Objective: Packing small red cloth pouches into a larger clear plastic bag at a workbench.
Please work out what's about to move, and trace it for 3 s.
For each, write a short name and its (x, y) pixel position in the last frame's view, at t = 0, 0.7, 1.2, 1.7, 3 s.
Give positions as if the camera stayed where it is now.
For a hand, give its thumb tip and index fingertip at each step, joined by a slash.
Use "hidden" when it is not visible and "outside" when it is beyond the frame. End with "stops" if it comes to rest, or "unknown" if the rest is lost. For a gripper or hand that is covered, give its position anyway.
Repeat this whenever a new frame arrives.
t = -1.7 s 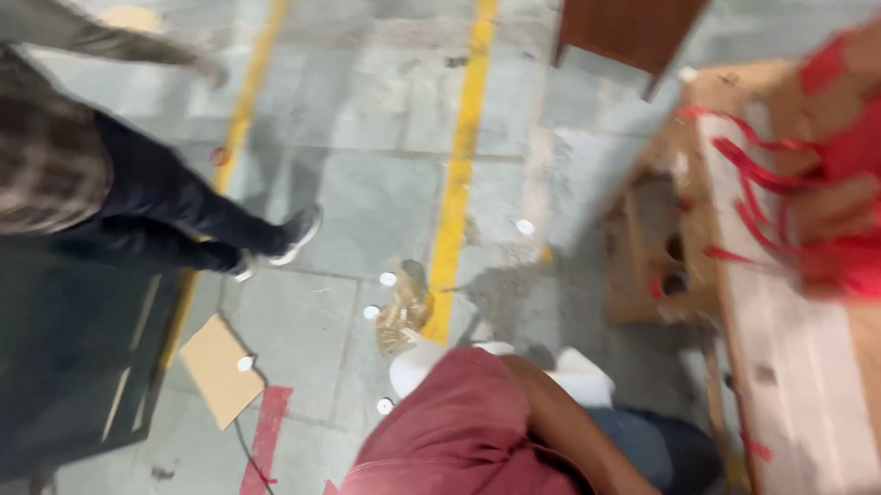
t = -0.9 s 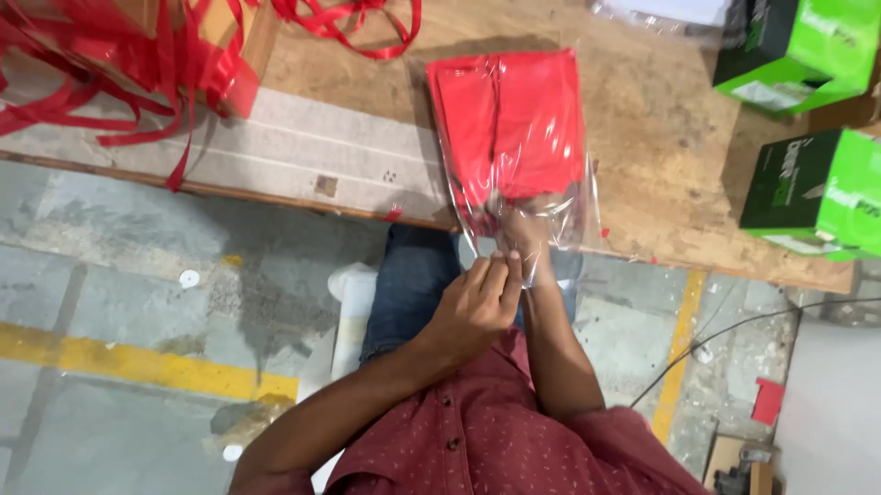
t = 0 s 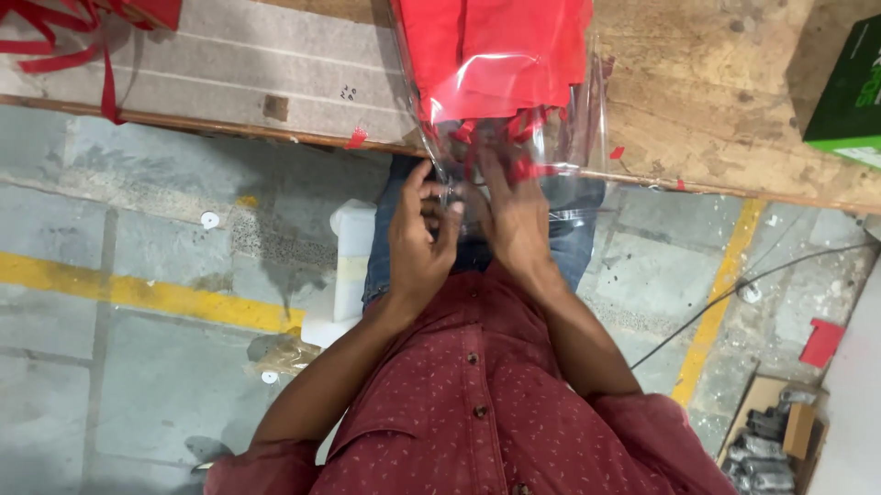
clear plastic bag of red pouches: (500, 85) (489, 74) (477, 66) (475, 60) (501, 88)
left hand: (458, 206)/(427, 163) (436, 234)/(416, 211) (541, 231)/(523, 169) (551, 167)/(543, 111) (475, 335)/(519, 320)
right hand: (473, 194)/(491, 134) (525, 122)/(536, 83) (515, 123)/(524, 102) (509, 204)/(534, 148) (530, 179)/(536, 146)

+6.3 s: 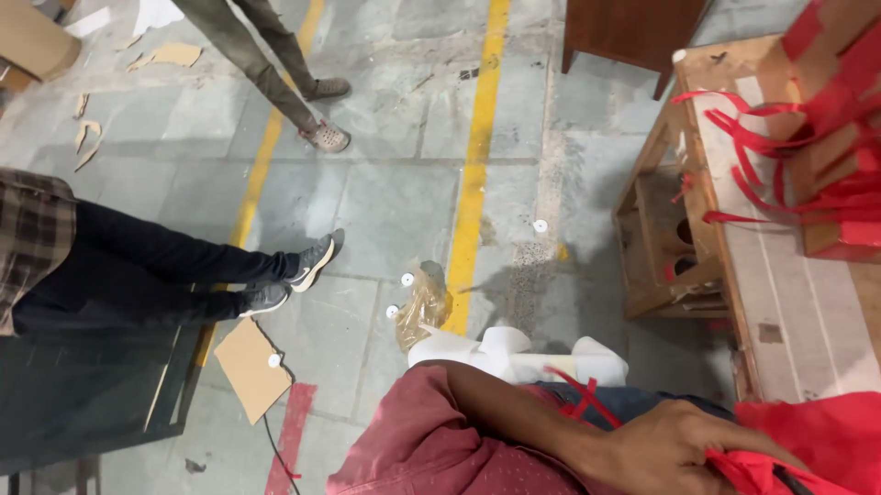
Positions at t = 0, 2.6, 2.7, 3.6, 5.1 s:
bundle of red drawstring pouches: (778, 476) hidden hidden outside outside
left hand: (723, 487)/(781, 462) (606, 482)/(697, 406) outside/(793, 437) outside (519, 494)/outside

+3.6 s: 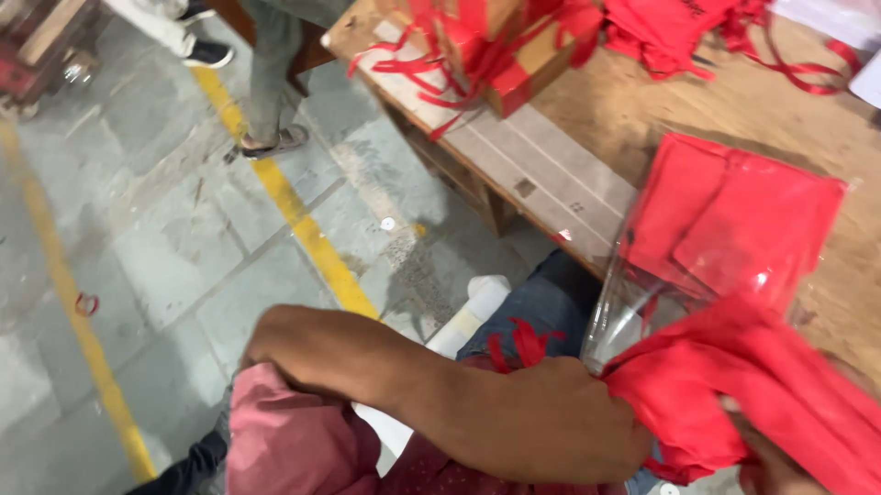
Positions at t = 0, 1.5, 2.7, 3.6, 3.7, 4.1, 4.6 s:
clear plastic bag of red pouches: (719, 241) (719, 241) (719, 241) (730, 276) (727, 273) (740, 277) (737, 288)
bundle of red drawstring pouches: (750, 392) (550, 448) (738, 447) (583, 452) (588, 448) (577, 446) (625, 413)
left hand: (607, 466)/(603, 442) (512, 434)/(560, 392) (657, 444)/(671, 380) (633, 347)/(664, 342) (635, 346)/(668, 340) (667, 351)/(680, 333) (630, 362)/(649, 351)

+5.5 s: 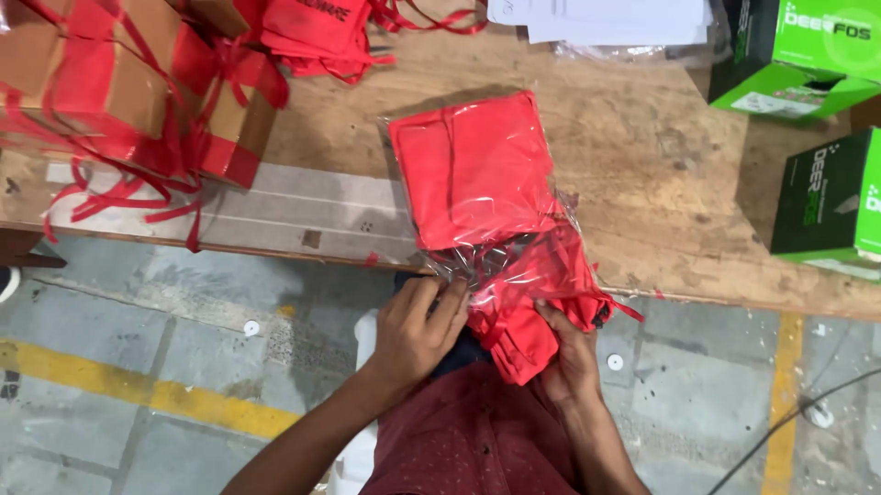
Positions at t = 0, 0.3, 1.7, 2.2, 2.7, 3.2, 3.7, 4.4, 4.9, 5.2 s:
clear plastic bag of red pouches: (478, 186) (480, 181) (494, 206) (501, 207) (488, 197) (475, 133) (479, 141) (469, 142) stops
bundle of red drawstring pouches: (534, 305) (531, 299) (535, 294) (534, 276) (515, 258) (507, 186) (513, 188) (504, 175) stops
left hand: (460, 304)/(462, 281) (453, 308)/(458, 281) (439, 304)/(431, 305) (455, 309)/(453, 315) (455, 305)/(446, 318) (462, 250)/(454, 257) (460, 252)/(453, 254) (491, 228)/(486, 203) (487, 243)/(494, 217) (492, 236)/(493, 219)
right hand: (540, 307)/(550, 278) (538, 302)/(550, 276) (534, 298)/(548, 275) (531, 282)/(523, 268) (521, 267)/(527, 248) (532, 198)/(523, 185) (529, 207)/(525, 208) (528, 231)/(537, 222) (495, 239)/(493, 211) (487, 250)/(486, 220)

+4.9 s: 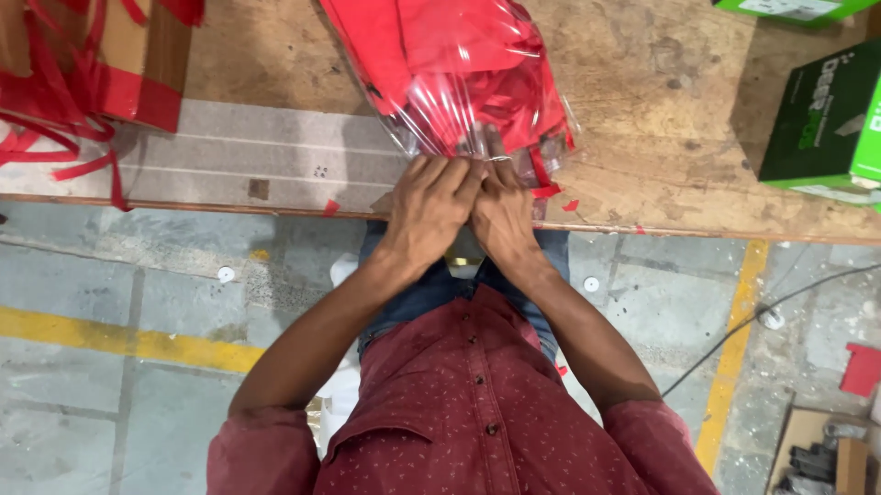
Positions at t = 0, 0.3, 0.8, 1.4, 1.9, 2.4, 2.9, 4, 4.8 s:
clear plastic bag of red pouches: (452, 71) (446, 70) (445, 36) (448, 61) (450, 73) (442, 60) (435, 45) stops
left hand: (469, 189)/(476, 159) (475, 181)/(475, 161) (470, 179)/(473, 156) (478, 177)/(479, 159) (475, 180)/(473, 157) (462, 193)/(462, 161) outside unknown
right hand: (478, 182)/(474, 150) (469, 196)/(466, 161) (523, 179)/(528, 154) (508, 165)/(511, 154) (505, 160)/(509, 144) (513, 155)/(521, 153) (592, 195)/(610, 186) (550, 200)/(560, 174) (543, 255)/(542, 216)

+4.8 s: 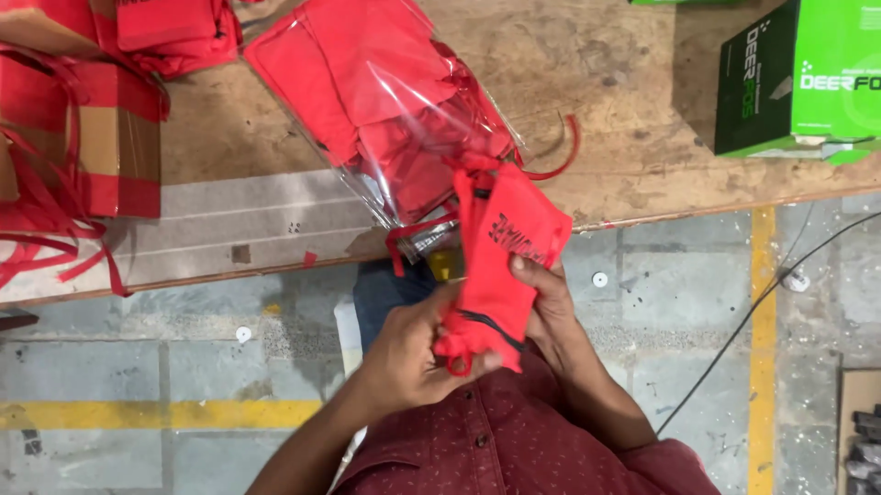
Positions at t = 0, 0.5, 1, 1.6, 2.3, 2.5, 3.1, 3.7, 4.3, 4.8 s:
clear plastic bag of red pouches: (385, 110) (393, 107) (407, 130) (385, 91) (361, 79) (349, 76) (342, 74) (356, 93) (363, 88) (363, 76)
red HARDWARE pouch stack with black stripe: (502, 264) (567, 301) (504, 283) (467, 188) (440, 174) (441, 158) (459, 187) (615, 262) (582, 99) (579, 103)
left hand: (476, 331)/(468, 279) (422, 211)/(420, 167) (418, 191)/(418, 171) (415, 196)/(420, 176) (414, 199)/(420, 179) (412, 205)/(416, 184) (403, 202)/(406, 179) (413, 207)/(408, 186) (390, 205)/(382, 175) (401, 178)/(394, 154)
right hand: (521, 263)/(518, 223) (577, 295)/(563, 286) (511, 277)/(513, 230) (468, 170)/(462, 140) (443, 148)/(447, 105) (442, 127)/(439, 100) (452, 148)/(439, 102) (616, 233)/(619, 175) (600, 69)/(616, 37) (486, 207)/(465, 182)

